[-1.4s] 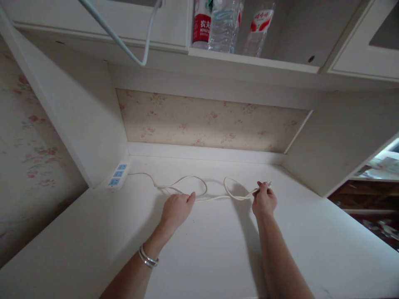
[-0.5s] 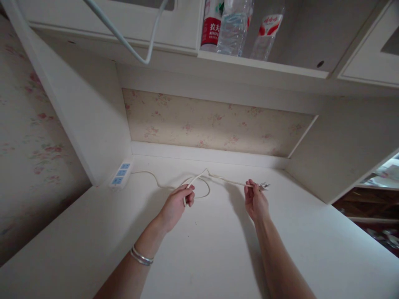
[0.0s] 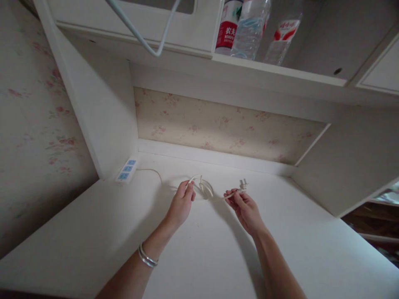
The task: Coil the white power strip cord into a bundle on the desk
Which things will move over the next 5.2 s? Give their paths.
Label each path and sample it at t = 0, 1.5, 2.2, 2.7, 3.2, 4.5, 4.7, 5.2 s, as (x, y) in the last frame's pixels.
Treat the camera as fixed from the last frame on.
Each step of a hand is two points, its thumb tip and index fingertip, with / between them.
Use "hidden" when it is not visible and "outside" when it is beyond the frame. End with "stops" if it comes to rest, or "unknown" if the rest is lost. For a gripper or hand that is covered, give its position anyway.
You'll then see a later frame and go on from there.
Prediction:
white power strip with cord: (202, 183) (218, 206) (210, 182) (210, 194) (207, 193) (204, 201) (211, 198) (211, 206)
left hand: (192, 184)/(195, 185) (207, 205)/(197, 215) (199, 189)/(201, 182) (210, 205)/(215, 195) (201, 197)/(204, 186) (193, 191)/(186, 196) (191, 187)/(182, 195) (186, 180)/(186, 192)
right hand: (237, 193)/(232, 192) (267, 193)/(255, 198) (227, 199)/(221, 204) (219, 173)/(214, 183) (224, 192)/(223, 193) (244, 206)/(247, 219) (261, 208)/(263, 219) (268, 226)/(256, 222)

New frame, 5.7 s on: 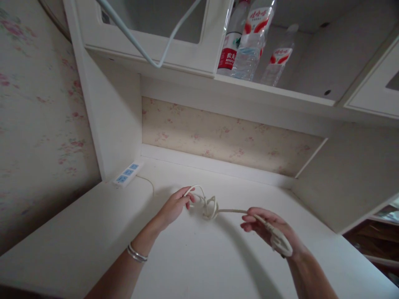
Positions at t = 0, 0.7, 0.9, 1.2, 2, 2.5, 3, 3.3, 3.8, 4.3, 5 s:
white power strip with cord: (209, 208) (235, 206) (224, 193) (211, 189) (204, 199) (203, 201) (208, 215) (206, 221) (210, 200) (204, 201) (213, 223)
left hand: (190, 196)/(196, 190) (200, 205)/(194, 214) (192, 196)/(187, 203) (197, 199)/(200, 194) (200, 206)/(205, 191) (199, 202)/(200, 189) (203, 210)/(211, 203) (203, 207)/(207, 201) (186, 188)/(183, 195) (183, 184)/(188, 184) unknown
right hand: (262, 218)/(250, 213) (327, 173)/(327, 180) (278, 183)/(278, 188) (228, 185)/(224, 193) (214, 196)/(208, 202) (210, 205)/(216, 194) (210, 210)/(209, 196) (216, 208)/(211, 210) (248, 204)/(245, 205) (232, 232)/(226, 231) (222, 216)/(215, 221)

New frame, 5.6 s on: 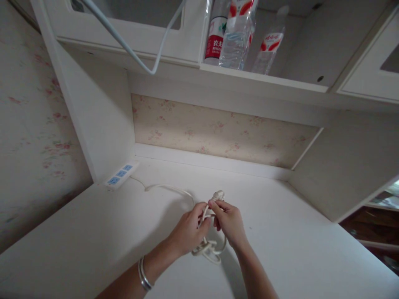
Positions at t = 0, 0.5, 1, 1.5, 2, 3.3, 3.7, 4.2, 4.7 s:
white power strip with cord: (208, 237) (198, 216) (200, 222) (204, 227) (205, 222) (261, 253) (228, 210) (201, 227) (201, 234)
left hand: (211, 219)/(211, 209) (197, 206)/(198, 193) (199, 209)/(206, 207) (205, 218)/(212, 211) (204, 217)/(208, 209) (184, 197)/(181, 204) (186, 191)/(185, 196) (195, 212)/(204, 207) (206, 218)/(209, 212)
right hand: (211, 202)/(207, 206) (205, 211)/(200, 210) (205, 213)/(204, 196) (210, 211)/(206, 212) (217, 214)/(217, 226) (316, 248)/(307, 250) (253, 216)/(247, 217) (205, 217)/(206, 222) (205, 198)/(210, 208)

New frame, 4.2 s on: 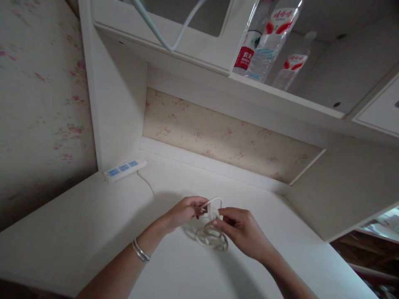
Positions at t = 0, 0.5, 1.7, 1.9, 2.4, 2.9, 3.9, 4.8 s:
white power strip with cord: (210, 230) (207, 236) (205, 243) (208, 247) (221, 250) (231, 247) (218, 245) (214, 225)
left hand: (204, 214)/(213, 210) (213, 221)/(216, 215) (209, 223)/(212, 220) (215, 221)/(213, 225) (218, 227)/(215, 233) (216, 224)/(210, 230) (220, 224)/(216, 208) (216, 230)/(222, 212)
right hand: (216, 221)/(215, 225) (214, 202)/(217, 211) (214, 224)/(208, 227) (214, 226)/(217, 236) (224, 231)/(223, 239) (242, 233)/(244, 247) (228, 231)/(224, 226) (224, 218)/(221, 214)

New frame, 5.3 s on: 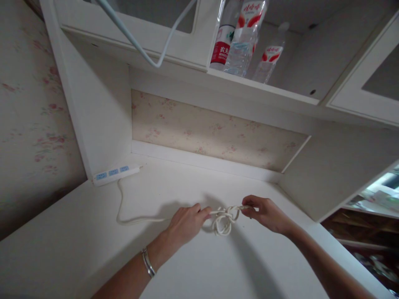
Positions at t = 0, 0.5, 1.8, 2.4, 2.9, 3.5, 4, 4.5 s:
white power strip with cord: (222, 218) (248, 205) (218, 239) (204, 201) (203, 204) (195, 200) (185, 193) (192, 202)
left hand: (208, 218)/(212, 211) (191, 201)/(182, 208) (203, 210)/(212, 217) (203, 222)/(209, 214) (200, 216)/(206, 214) (187, 209)/(191, 206) (184, 204)/(182, 204) (186, 211)/(186, 208)
right hand: (245, 209)/(244, 209) (265, 202)/(268, 203) (233, 198)/(230, 213) (231, 185)/(227, 198) (221, 194)/(214, 201) (213, 219)/(201, 209) (215, 206)/(212, 200) (207, 214)/(209, 195)

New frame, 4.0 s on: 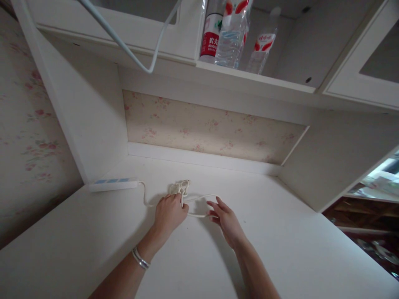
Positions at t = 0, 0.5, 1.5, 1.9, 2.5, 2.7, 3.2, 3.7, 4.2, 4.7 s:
white power strip with cord: (183, 193) (190, 201) (198, 209) (203, 210) (207, 217) (217, 213) (241, 203) (242, 221) (213, 212) (205, 204)
left hand: (182, 204)/(180, 203) (185, 210)/(185, 207) (186, 209)/(190, 210) (190, 212)/(196, 203) (184, 207)/(188, 205) (191, 213)/(186, 209) (188, 205)/(183, 207) (185, 193)/(181, 201) (179, 187)/(182, 184) (178, 184)/(182, 184)
right hand: (213, 204)/(211, 198) (206, 212)/(208, 193) (198, 223)/(199, 199) (205, 218)/(204, 206) (216, 235)/(211, 219) (231, 229)/(225, 216) (264, 209)/(263, 203) (257, 216)/(244, 208) (227, 221)/(218, 208) (214, 216)/(204, 208)

